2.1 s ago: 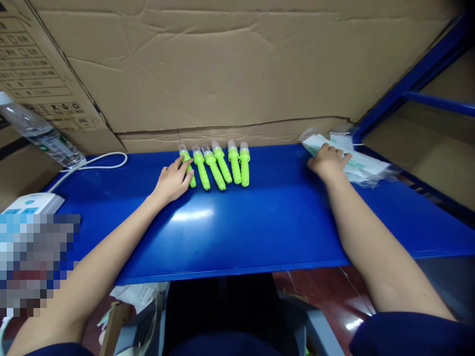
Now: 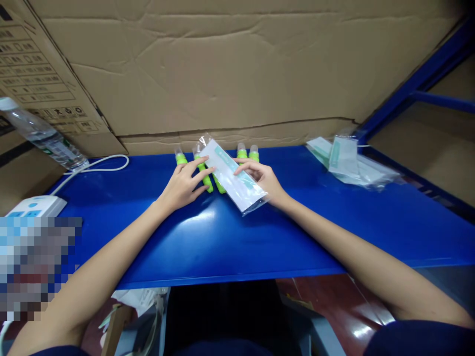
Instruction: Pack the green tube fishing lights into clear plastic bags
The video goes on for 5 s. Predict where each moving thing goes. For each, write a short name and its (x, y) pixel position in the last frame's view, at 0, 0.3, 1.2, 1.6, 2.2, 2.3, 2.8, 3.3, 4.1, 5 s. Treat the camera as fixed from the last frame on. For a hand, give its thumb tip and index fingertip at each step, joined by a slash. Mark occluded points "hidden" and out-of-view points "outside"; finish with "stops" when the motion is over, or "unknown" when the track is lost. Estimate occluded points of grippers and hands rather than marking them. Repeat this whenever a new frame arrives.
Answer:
green tube fishing light: (254, 159) (254, 159) (254, 159) (254, 159) (254, 159) (254, 159) (254, 159) (254, 159) (253, 167) (250, 176)
clear plastic bag with label: (232, 175) (231, 180) (201, 164) (198, 179) (192, 185) (192, 185) (194, 185) (195, 185) (188, 181) (186, 181)
left hand: (206, 184)/(214, 169) (205, 177)/(206, 177) (202, 178)/(202, 167) (217, 195)/(218, 168) (217, 193)/(214, 168) (217, 193)/(214, 168) (216, 191)/(214, 169) (219, 196)/(215, 167) (210, 189)/(206, 165) (201, 179)/(202, 178)
right hand: (235, 184)/(236, 177) (236, 178)/(233, 170) (235, 174)/(236, 158) (224, 189)/(228, 180) (225, 183)/(229, 180) (226, 183)/(229, 180) (225, 183)/(235, 182) (226, 178)/(235, 182) (252, 168)/(247, 168) (266, 170)/(256, 160)

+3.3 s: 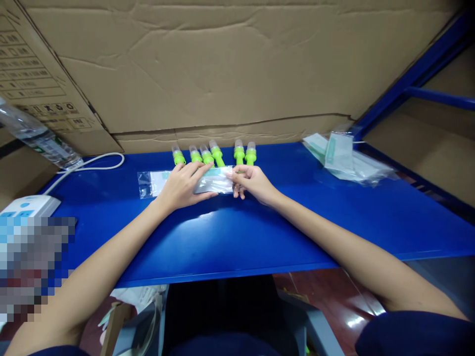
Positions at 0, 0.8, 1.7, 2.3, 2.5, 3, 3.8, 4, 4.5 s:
green tube fishing light: (250, 161) (249, 164) (247, 173) (245, 176) (238, 167) (228, 162) (222, 169) (222, 169) (218, 173)
clear plastic bag with label: (190, 182) (184, 178) (182, 178) (181, 177) stops
left hand: (216, 193)/(212, 164) (207, 187)/(202, 162) (198, 177)/(199, 175) (197, 174)/(199, 176) (197, 174)/(198, 175) (191, 170)/(193, 169) (199, 183)/(204, 168) (193, 183)/(205, 167) (197, 176)/(202, 170)
right hand: (222, 175)/(231, 179) (248, 165)/(243, 165) (263, 167)/(253, 157) (260, 169)/(250, 164) (255, 166)/(248, 158) (254, 162)/(244, 152) (243, 161)/(245, 169) (244, 158)/(246, 169) (241, 161)/(240, 172)

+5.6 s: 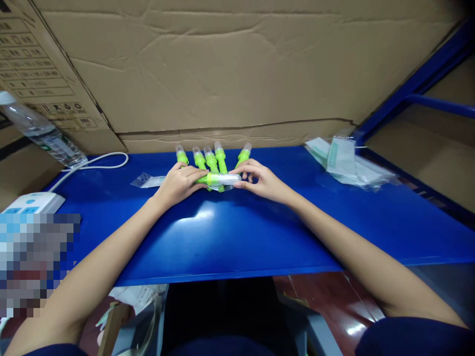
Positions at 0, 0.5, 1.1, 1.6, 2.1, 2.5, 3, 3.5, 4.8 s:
green tube fishing light: (209, 179) (204, 183) (195, 181) (193, 183) (187, 180) (189, 183) (192, 187) (189, 190) hidden
clear plastic bag with label: (186, 181) (190, 184) (190, 181) (192, 183) (187, 180) (190, 183) (190, 187) (189, 190) (193, 196)
left hand: (209, 187)/(209, 173) (214, 191)/(215, 177) (215, 191)/(218, 180) (217, 192)/(222, 185) (208, 179)/(214, 174) (213, 185)/(218, 182) (220, 190)/(223, 186) (222, 194)/(216, 191) (224, 199)/(225, 201)
right hand: (233, 185)/(229, 177) (236, 183)/(228, 183) (230, 186)/(227, 178) (225, 189)/(222, 183) (236, 194)/(224, 174) (230, 186)/(229, 186) (231, 179)/(234, 186) (231, 183)/(234, 186) (226, 194)/(225, 192)

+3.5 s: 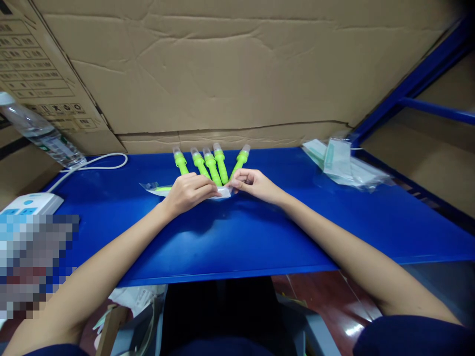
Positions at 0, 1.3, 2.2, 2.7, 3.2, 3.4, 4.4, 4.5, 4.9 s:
left hand: (221, 195)/(215, 191) (223, 200)/(224, 201) (216, 189)/(219, 184) (217, 192)/(225, 188) (222, 191)/(220, 182) (221, 190)/(215, 181) (219, 187)/(215, 188) (219, 187)/(215, 188) (223, 193)/(222, 183)
right hand: (229, 183)/(232, 187) (225, 194)/(223, 192) (216, 202)/(212, 185) (213, 200)/(210, 190) (216, 197)/(214, 181) (216, 196)/(218, 183) (214, 199)/(214, 186) (215, 200)/(214, 187) (216, 201)/(215, 194)

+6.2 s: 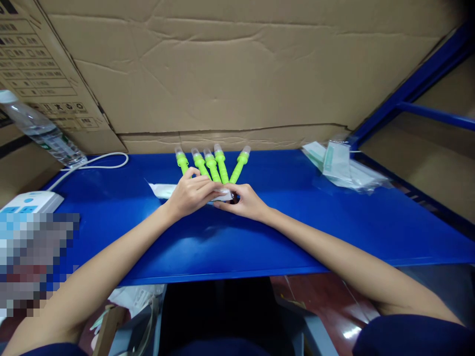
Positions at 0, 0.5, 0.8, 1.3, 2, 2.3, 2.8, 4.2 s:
green tube fishing light: hidden hidden hidden hidden (260, 144) (286, 135) (270, 156) (266, 160)
clear plastic bag with label: (191, 192) (191, 191) (190, 193) (189, 193) (261, 137) (289, 133) (271, 156) (268, 164)
left hand: (222, 193)/(220, 190) (219, 192)/(221, 191) (218, 190)/(220, 192) (221, 194)/(223, 191) (204, 179)/(207, 163) (206, 177)/(207, 167) (206, 178)/(207, 172) (207, 178)/(206, 175)
right hand: (214, 205)/(216, 196) (213, 204)/(215, 191) (212, 203)/(215, 193) (214, 203)/(218, 195) (288, 139)/(290, 140) (295, 137)/(301, 133) (278, 167)/(274, 156) (294, 166)/(311, 166)

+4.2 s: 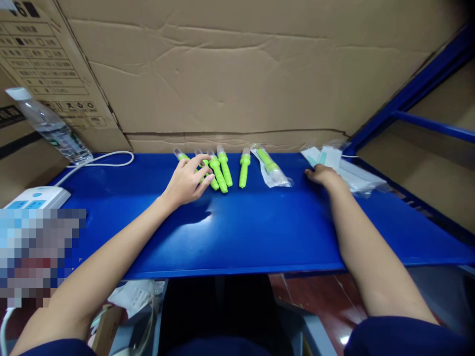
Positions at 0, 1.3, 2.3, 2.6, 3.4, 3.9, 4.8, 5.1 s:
clear plastic bag with green-striped label: (330, 160) (246, 153) (221, 161) (222, 159) (228, 154) stops
left hand: (213, 176)/(211, 175) (209, 165)/(208, 163) (176, 149)/(172, 149) (173, 145)/(169, 147) (180, 147)/(175, 147) (180, 147)/(176, 148) (178, 146)/(174, 150) (175, 145)/(174, 147)
right hand: (295, 169)/(311, 169) (245, 168)/(234, 162) (242, 178)/(243, 174) (243, 174)/(246, 174) (253, 161)/(256, 169) (253, 161)/(256, 169) (253, 162)/(263, 171) (253, 160)/(256, 161)

